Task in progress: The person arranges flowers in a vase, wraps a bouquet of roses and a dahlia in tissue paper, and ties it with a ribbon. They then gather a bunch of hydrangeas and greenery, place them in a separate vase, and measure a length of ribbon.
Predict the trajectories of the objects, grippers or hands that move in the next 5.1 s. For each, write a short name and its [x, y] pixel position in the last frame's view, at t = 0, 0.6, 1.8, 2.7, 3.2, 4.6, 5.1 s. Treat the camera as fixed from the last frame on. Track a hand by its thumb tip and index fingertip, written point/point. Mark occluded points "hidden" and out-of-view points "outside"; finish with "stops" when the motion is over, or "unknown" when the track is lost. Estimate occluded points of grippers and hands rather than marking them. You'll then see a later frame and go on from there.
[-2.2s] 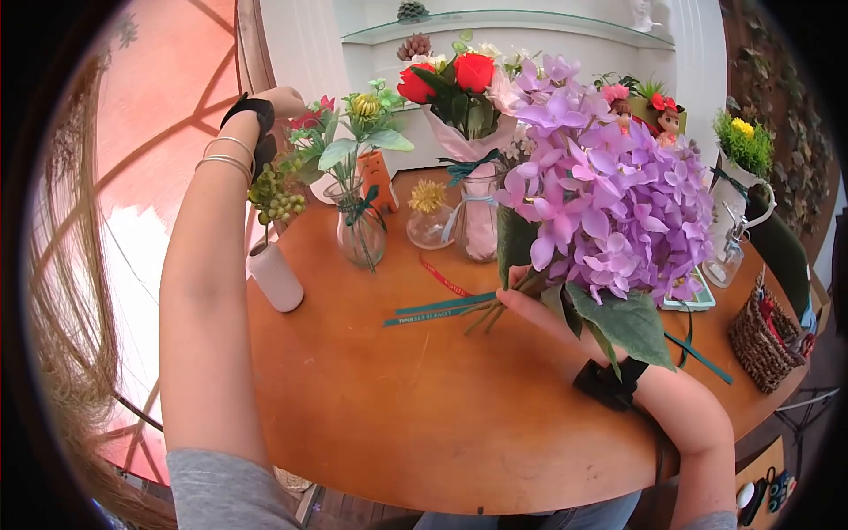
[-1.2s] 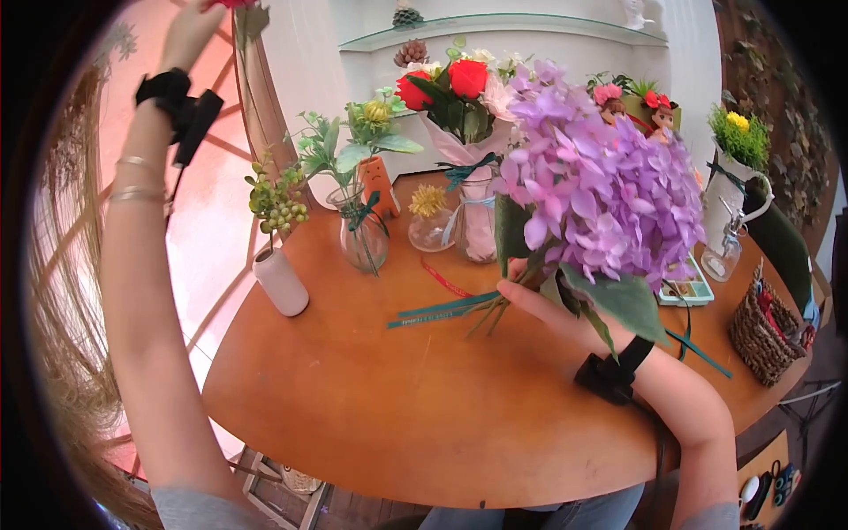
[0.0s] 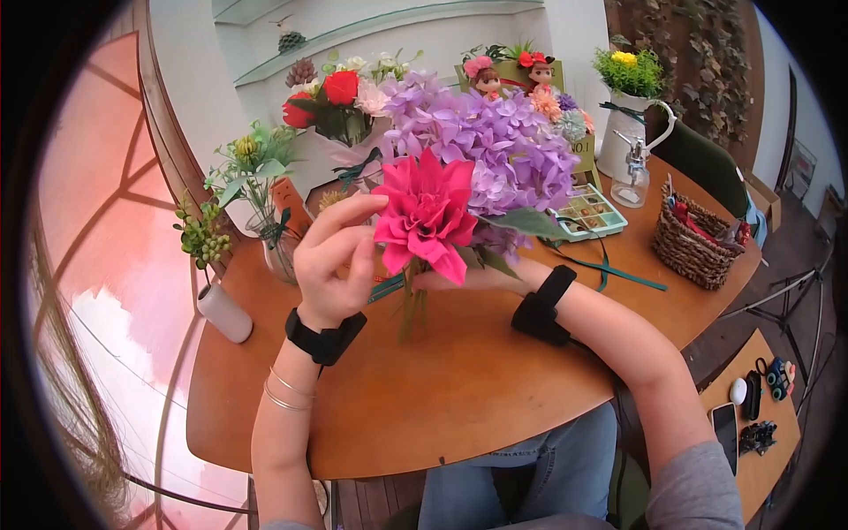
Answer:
purple hydrangea bunch: [488, 152] [509, 136] [346, 149] [348, 163] [372, 133] [327, 191] [361, 80]
pink dahlia: [427, 215] [475, 205] [389, 259] [417, 259] [432, 217] hidden hidden
left hand: [371, 239]/[375, 232] [413, 255]/[415, 230] [385, 255]/[395, 236] [406, 281]/[416, 254] [431, 281]/[437, 243] [376, 250]/[385, 243] [408, 246]/[412, 233]
right hand: [422, 290]/[413, 256] [440, 241]/[431, 244] [400, 279]/[391, 237] [412, 268]/[406, 246] [410, 267]/[411, 255] [469, 227]/[469, 220] [413, 239]/[425, 247]

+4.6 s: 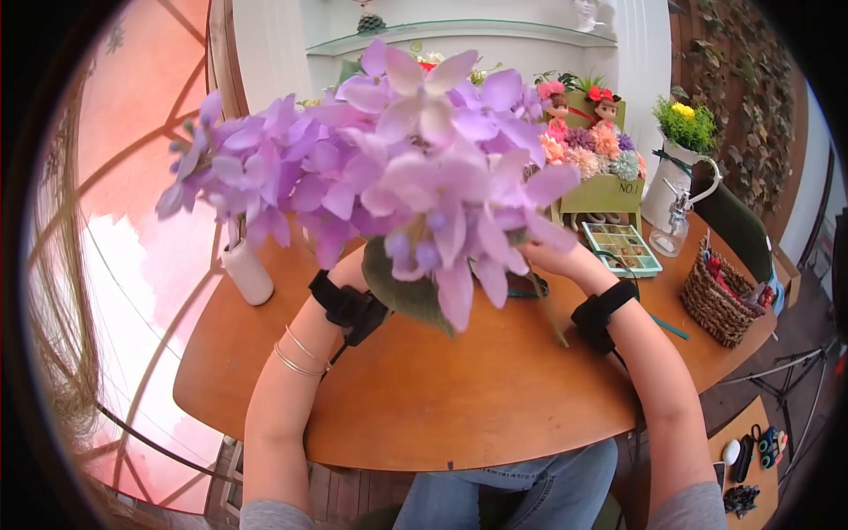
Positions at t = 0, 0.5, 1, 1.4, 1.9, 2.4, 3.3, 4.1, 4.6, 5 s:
purple hydrangea bunch: [391, 172] [461, 71] [553, 122] [546, 120] [563, 147] [551, 123] [493, 148] [437, 150] [497, 146] [512, 161]
left hand: [427, 242]/[436, 238] [469, 242]/[474, 231] [480, 235]/[480, 221] [459, 210]/[469, 200] [504, 291]/[491, 230] [472, 266]/[487, 240] [504, 270]/[513, 276] [482, 251]/[486, 246] [480, 260]/[490, 267] [485, 263]/[489, 269]
right hand: [520, 241]/[520, 234] [482, 234]/[487, 246] [485, 218]/[483, 213] [483, 227]/[481, 213] [477, 242]/[484, 257] [476, 237]/[474, 229] [485, 253]/[486, 259] [471, 255]/[469, 228] [478, 239]/[478, 258] [482, 238]/[479, 246]

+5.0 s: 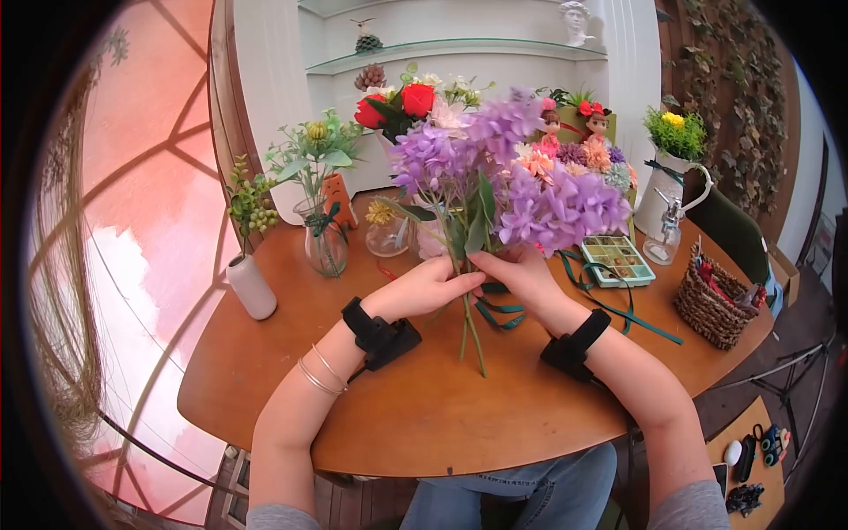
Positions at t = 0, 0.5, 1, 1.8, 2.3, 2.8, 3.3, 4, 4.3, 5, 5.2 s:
purple hydrangea bunch: [504, 179] [516, 174] [523, 177] [546, 211] [557, 197] [572, 212] [547, 195] [537, 190] [522, 176] [523, 179] [531, 181]
left hand: [479, 277]/[484, 283] [475, 262]/[478, 261] [464, 252]/[463, 246] [438, 218]/[436, 200] [450, 225]/[452, 207] [352, 163]/[356, 141] [456, 227]/[464, 204] [468, 257]/[478, 246] [471, 262]/[473, 247] [483, 276]/[477, 244] [482, 278]/[477, 247]
right hand: [476, 254]/[473, 261] [482, 247]/[477, 251] [476, 253]/[476, 255] [476, 261]/[472, 245] [473, 255]/[466, 244] [479, 244]/[472, 244] [479, 244]/[469, 238] [484, 258]/[473, 259] [489, 255]/[483, 253] stops

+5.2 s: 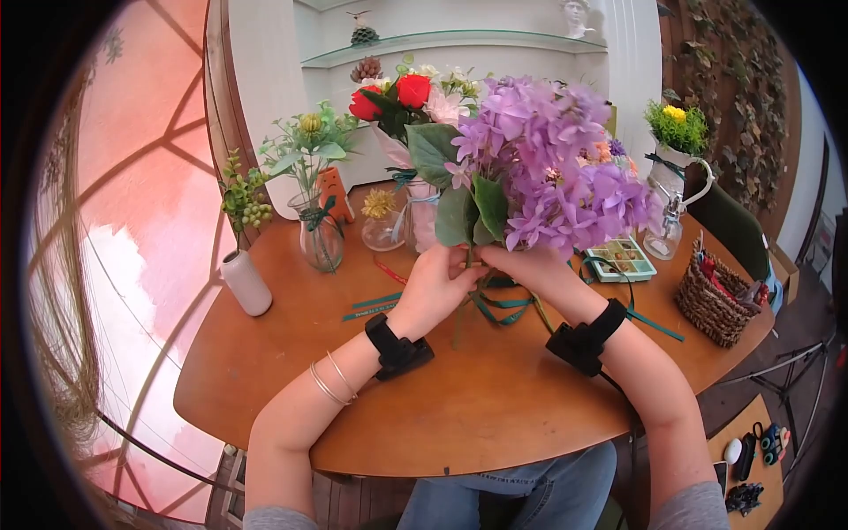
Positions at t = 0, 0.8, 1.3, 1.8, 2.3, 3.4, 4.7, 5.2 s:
purple hydrangea bunch: [530, 172] [527, 167] [526, 163] [521, 164] [507, 158] [499, 152] [503, 139] [487, 142]
left hand: [479, 273]/[475, 240] [471, 251]/[460, 231] [472, 254]/[465, 253] [471, 255]/[467, 247] [475, 255]/[472, 247] [455, 244]/[457, 233] [466, 254]/[470, 239] [465, 241]/[467, 225]
right hand: [483, 247]/[480, 243] [490, 231]/[488, 236] [487, 243]/[485, 237] [487, 236]/[486, 236] [494, 230]/[489, 231] [496, 225]/[504, 205] [516, 201]/[509, 191] [494, 220]/[493, 214]

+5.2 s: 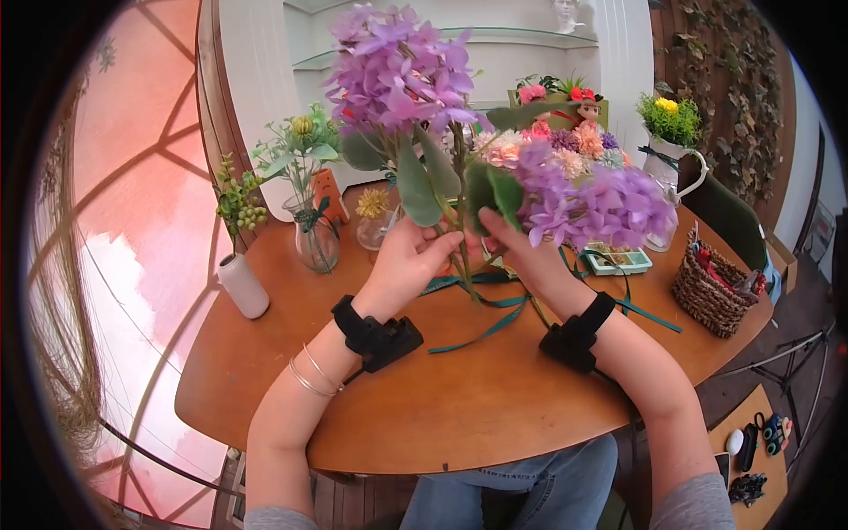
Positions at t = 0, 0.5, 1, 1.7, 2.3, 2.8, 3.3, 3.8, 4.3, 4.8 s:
purple hydrangea bunch: [477, 139] [492, 143] [506, 163] [482, 157] [500, 177] [508, 136] [493, 136] [477, 149] [495, 144] [489, 144]
left hand: [457, 238]/[459, 222] [451, 234]/[453, 218] [463, 244]/[462, 215] [455, 243]/[455, 215] [456, 246]/[459, 212] [445, 227]/[449, 204] [450, 231]/[455, 209] [424, 213]/[425, 194] [438, 215]/[435, 192] [463, 240]/[467, 228]
right hand: [485, 216]/[484, 210] [493, 229]/[490, 222] [496, 249]/[489, 232] [478, 259]/[468, 234] [489, 250]/[482, 230] [478, 228]/[474, 219] [471, 230]/[468, 220] [470, 254]/[467, 230] [510, 200]/[508, 200] [475, 227]/[475, 208]

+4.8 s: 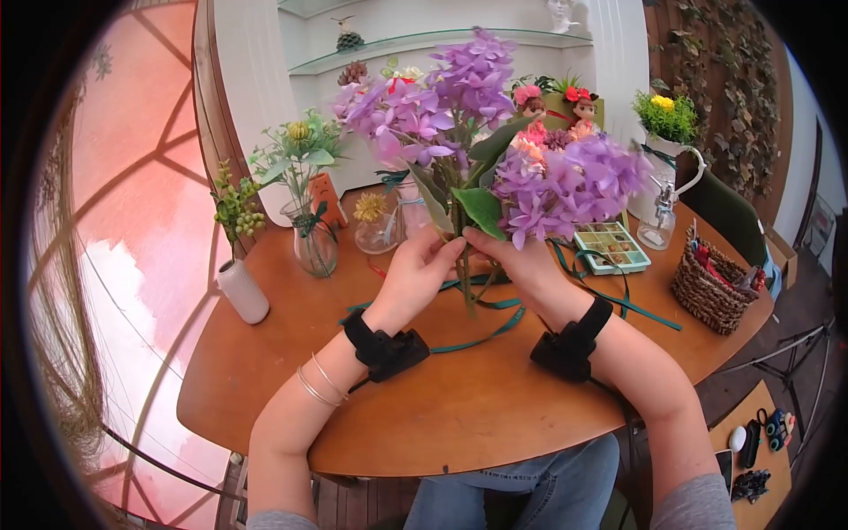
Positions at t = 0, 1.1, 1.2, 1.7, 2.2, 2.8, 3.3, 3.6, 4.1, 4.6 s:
purple hydrangea bunch: [484, 146] [453, 137] [461, 141] [463, 145] [481, 141] [458, 125] [409, 109] [412, 115] [431, 115] [435, 122]
left hand: [459, 242]/[463, 230] [436, 223]/[438, 200] [444, 230]/[445, 206] [446, 235]/[447, 213] [468, 255]/[477, 233] [453, 238]/[458, 215] [433, 216]/[436, 196] [445, 229]/[449, 208] stops
right hand: [471, 230]/[471, 211] [497, 196]/[477, 215] [494, 196]/[473, 223] [535, 166]/[514, 186] [485, 230]/[489, 242] [478, 218]/[478, 211] [488, 204]/[498, 195] [488, 204]/[507, 180] [488, 209]/[489, 205] [479, 216]/[484, 210]

